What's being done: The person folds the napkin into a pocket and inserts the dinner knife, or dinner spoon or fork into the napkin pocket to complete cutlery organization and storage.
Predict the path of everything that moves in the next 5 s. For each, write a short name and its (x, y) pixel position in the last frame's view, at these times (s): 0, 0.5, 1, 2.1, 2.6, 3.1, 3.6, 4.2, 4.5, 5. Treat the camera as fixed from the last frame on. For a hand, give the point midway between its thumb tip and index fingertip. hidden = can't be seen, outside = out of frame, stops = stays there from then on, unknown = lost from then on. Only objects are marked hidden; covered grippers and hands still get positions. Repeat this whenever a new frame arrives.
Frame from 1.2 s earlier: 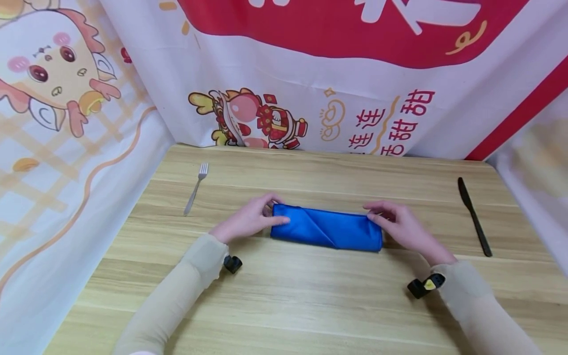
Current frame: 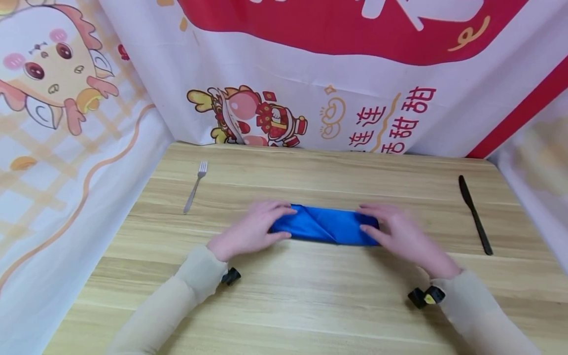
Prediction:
blue folded napkin: (325, 225) (323, 223) (323, 218) (326, 214) stops
left hand: (289, 221) (290, 244) (307, 265) (325, 265) (325, 277) (315, 246) (265, 193) (228, 170) (206, 162) (191, 170)
right hand: (354, 219) (343, 238) (336, 213) (326, 195) unknown

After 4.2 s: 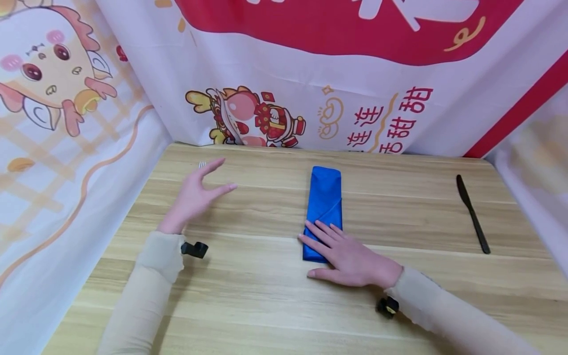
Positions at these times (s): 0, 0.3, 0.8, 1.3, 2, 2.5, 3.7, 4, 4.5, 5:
silver fork: (195, 185) (195, 185) (195, 185) (194, 188) (198, 186) (200, 187) (269, 176) (302, 188) (323, 197) (355, 171)
left hand: (227, 170) (205, 162) (190, 171) (190, 183) (194, 187) (196, 190) (266, 183) (297, 196) (317, 208) (329, 235)

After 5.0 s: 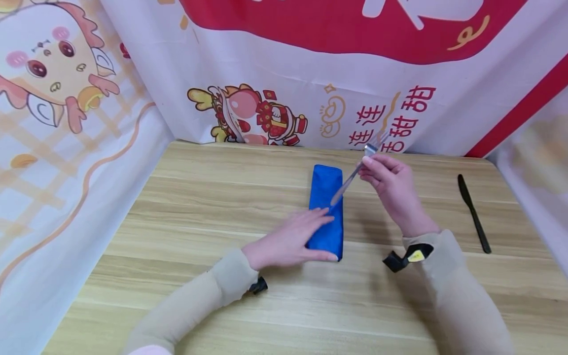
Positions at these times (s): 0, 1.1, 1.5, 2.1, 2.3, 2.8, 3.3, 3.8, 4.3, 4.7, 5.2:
silver fork: (357, 171) (322, 189) (319, 202) (318, 212) stops
left hand: (330, 234) (333, 263) stops
right hand: (358, 158) (320, 179) (317, 190) (313, 195) (313, 198) (338, 171) (386, 165) (421, 193) (471, 202) (475, 212) (469, 215)

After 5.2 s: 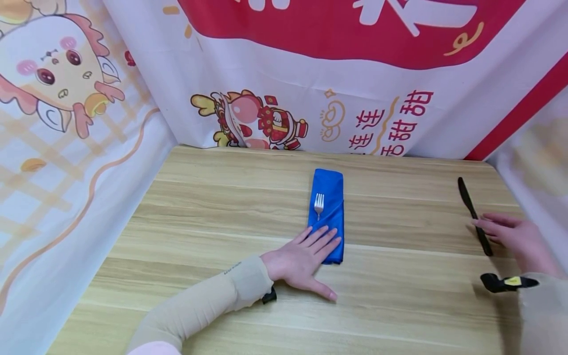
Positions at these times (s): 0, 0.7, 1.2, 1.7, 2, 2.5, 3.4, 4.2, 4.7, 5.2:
black dinner knife: (475, 216) (474, 216) (471, 220) (471, 223) (469, 222) (464, 209) (426, 190) (367, 189) (355, 190) (355, 189)
right hand: (469, 217) (471, 221) (468, 225) (464, 226) (458, 227) (456, 217) (421, 202) (359, 204) (342, 208) (351, 181)

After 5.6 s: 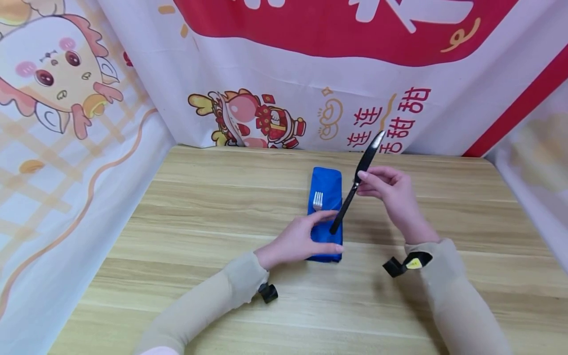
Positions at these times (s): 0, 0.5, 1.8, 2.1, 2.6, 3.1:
black dinner knife: (357, 181) (371, 153) (332, 186) (329, 201) (329, 202) (328, 205)
left hand: (334, 228) (335, 257) (334, 262) stops
right hand: (356, 172) (370, 145) (327, 178) (326, 193) (329, 185) (328, 193)

